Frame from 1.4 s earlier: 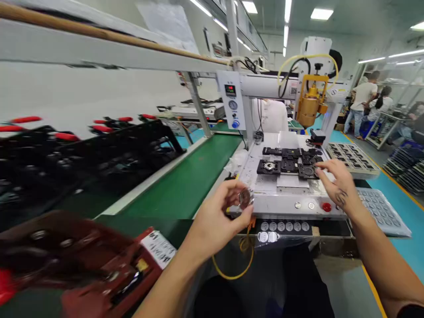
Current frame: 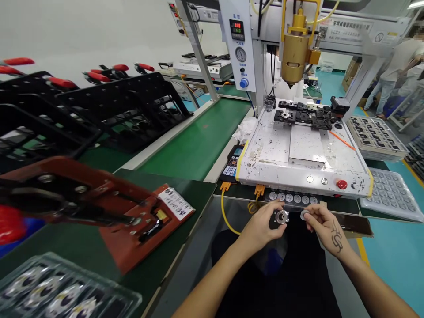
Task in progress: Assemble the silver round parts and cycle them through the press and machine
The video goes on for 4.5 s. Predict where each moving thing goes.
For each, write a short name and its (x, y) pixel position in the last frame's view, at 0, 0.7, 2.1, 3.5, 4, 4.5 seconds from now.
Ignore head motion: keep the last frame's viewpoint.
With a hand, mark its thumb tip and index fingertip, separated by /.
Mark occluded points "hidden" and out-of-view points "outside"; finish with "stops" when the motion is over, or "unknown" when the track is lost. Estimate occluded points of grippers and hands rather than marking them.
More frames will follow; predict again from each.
silver round watch case: (282, 217) (271, 236) (272, 236) (227, 215) (183, 214) (165, 211)
small gray round disc: (305, 215) (290, 229) (274, 239) (227, 216) (182, 215) (165, 211)
left hand: (283, 225)/(284, 212) (268, 234)/(275, 221) (277, 244)/(279, 224) (55, 227)/(47, 269) outside (152, 234)/(141, 237)
right hand: (306, 215)/(304, 214) (292, 224)/(297, 233) (277, 234)/(287, 241) (235, 223)/(223, 209) (185, 222)/(177, 212) (166, 220)/(166, 210)

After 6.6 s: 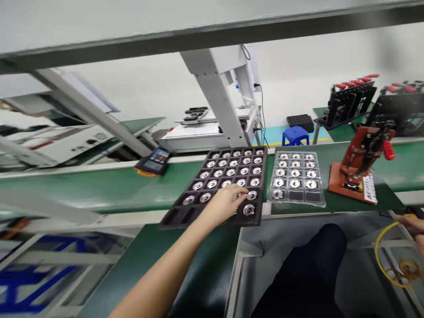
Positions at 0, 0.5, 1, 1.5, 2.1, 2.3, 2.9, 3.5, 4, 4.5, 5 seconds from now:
silver round watch case: (278, 194) (295, 182) outside hidden hidden hidden hidden hidden hidden hidden hidden
left hand: (248, 196)/(250, 198) (301, 189)/(298, 190) outside outside outside outside outside outside outside outside outside

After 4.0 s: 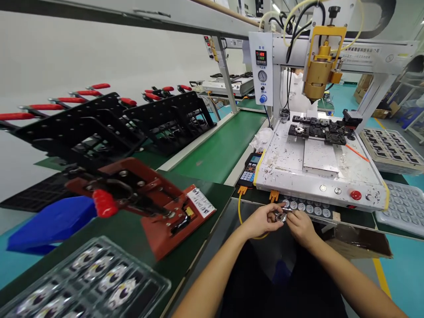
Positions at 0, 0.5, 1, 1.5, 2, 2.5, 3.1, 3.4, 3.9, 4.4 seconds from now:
silver round watch case: (281, 216) (282, 230) (275, 239) (275, 241) (278, 243) (278, 241) (264, 241) (248, 249) (218, 218) (185, 216)
small gray round disc: hidden (305, 227) (292, 237) (283, 242) (278, 246) (280, 243) (264, 241) (248, 249) (218, 218) (185, 216)
red-handled toggle press lever: (104, 203) (104, 203) (104, 203) (104, 203) (104, 203) (104, 203) (104, 203) (104, 203) (65, 159) (82, 142)
left hand: (283, 226)/(281, 216) (289, 241)/(282, 224) (273, 238)/(278, 227) (273, 242)/(280, 227) (276, 244)/(283, 228) (281, 248)/(284, 229) (269, 242)/(266, 245) (248, 243)/(248, 245) outside/(26, 183) (169, 231)/(171, 232)
right hand: (286, 221)/(281, 222) (304, 224)/(302, 225) (293, 230)/(296, 237) (287, 236)/(293, 245) (284, 239)/(290, 247) (283, 240)/(290, 241) (269, 245)/(268, 231) (262, 252)/(245, 238) (225, 223)/(219, 206) (195, 219)/(191, 208)

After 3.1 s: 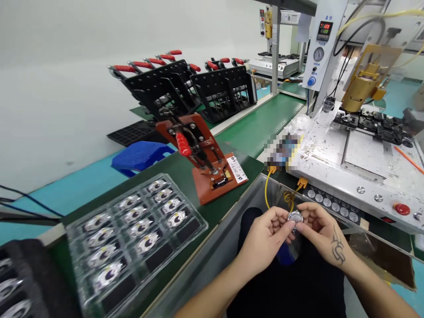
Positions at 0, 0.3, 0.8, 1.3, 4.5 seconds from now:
silver round watch case: (295, 218) (285, 217) (268, 180) (232, 174) (220, 182)
silver round watch case: (176, 219) (176, 219) (176, 219) hidden (165, 217)
small gray round disc: (295, 218) (284, 219) (264, 183) (228, 175) (216, 185)
red-handled toggle press lever: (183, 145) (183, 145) (140, 92) (183, 141) (183, 141)
left hand: (298, 221)/(292, 223) (283, 214)/(281, 216) (147, 58)/(154, 106) (212, 183)/(213, 185) (175, 217)/(172, 219)
right hand: (297, 224)/(296, 211) (290, 228)/(278, 209) (265, 190)/(261, 173) (233, 180)/(231, 171) (293, 237)/(287, 230)

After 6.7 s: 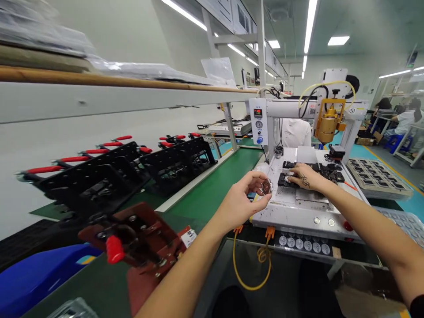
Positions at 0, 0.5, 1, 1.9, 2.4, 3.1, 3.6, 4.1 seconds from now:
silver round watch case: (265, 186) (298, 244) (322, 266) (319, 252) (294, 267) (286, 275) stops
silver round watch case: (289, 178) (292, 161) stops
small gray round disc: hidden hidden (328, 251) (338, 256) (311, 271) (287, 278) stops
left hand: (268, 197)/(266, 182) (297, 257)/(296, 241) (320, 282)/(326, 267) (322, 272)/(316, 253) (294, 269)/(298, 259) (288, 277)/(294, 262) (290, 278)/(297, 264) (296, 285)/(297, 266)
right hand: (286, 177)/(288, 176) (366, 227)/(378, 230) (331, 255)/(325, 249) (338, 258)/(334, 254) (315, 267)/(320, 279) (297, 276)/(303, 287) stops

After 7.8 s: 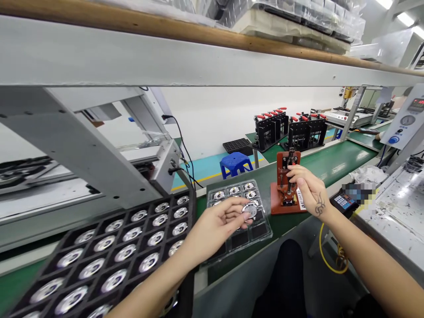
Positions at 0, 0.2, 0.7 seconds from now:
silver round watch case: (249, 211) (268, 218) (298, 228)
small gray round disc: (249, 211) (268, 218) (299, 229)
left hand: (253, 213)/(250, 204) (274, 221)/(269, 212) (306, 235)/(299, 223)
right hand: (302, 179)/(289, 184) (302, 194)/(297, 184) (304, 224)/(298, 224)

